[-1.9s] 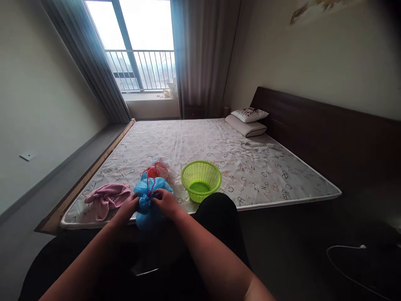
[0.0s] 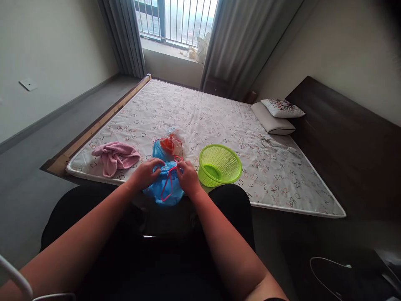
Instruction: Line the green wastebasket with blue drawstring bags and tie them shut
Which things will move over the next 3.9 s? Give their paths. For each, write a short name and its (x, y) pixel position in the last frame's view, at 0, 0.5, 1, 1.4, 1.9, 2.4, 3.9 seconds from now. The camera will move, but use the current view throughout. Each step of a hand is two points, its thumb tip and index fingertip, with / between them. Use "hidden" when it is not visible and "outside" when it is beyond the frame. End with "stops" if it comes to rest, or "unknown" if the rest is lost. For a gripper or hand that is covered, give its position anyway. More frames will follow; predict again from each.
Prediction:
right hand: (177, 168)/(175, 168) (180, 169)/(176, 162) (185, 165)/(186, 158) (182, 165)/(184, 157) (181, 167)/(182, 164) (177, 167)/(177, 169) (172, 173)/(170, 171)

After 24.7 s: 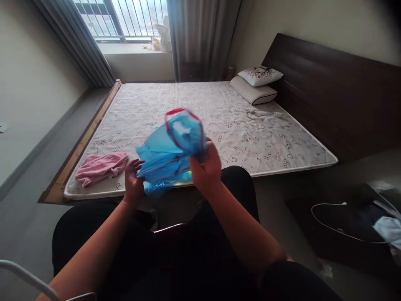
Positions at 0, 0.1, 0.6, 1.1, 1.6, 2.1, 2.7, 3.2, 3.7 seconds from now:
blue drawstring bag: (170, 152) (180, 148) (169, 164) (173, 164) (168, 170) (178, 176) (166, 171) (171, 164) (178, 170)
green plastic wastebasket: (186, 175) (186, 175) (186, 175) (186, 175) (156, 176) (159, 179) (165, 170) stops
left hand: (146, 169)/(139, 161) (149, 171)/(143, 159) (168, 169)/(164, 160) (167, 174)/(170, 165) (172, 172)/(171, 163) (168, 175)/(169, 172) (134, 163)/(133, 158) (149, 163)/(152, 164) (158, 189)/(156, 190)
right hand: (191, 157)/(192, 155) (196, 156)/(198, 147) (191, 168)/(190, 167) (203, 162)/(204, 164) (186, 164)/(182, 165) (191, 164)/(186, 163) (195, 162)/(195, 159) (201, 153)/(200, 154) (197, 160)/(197, 160)

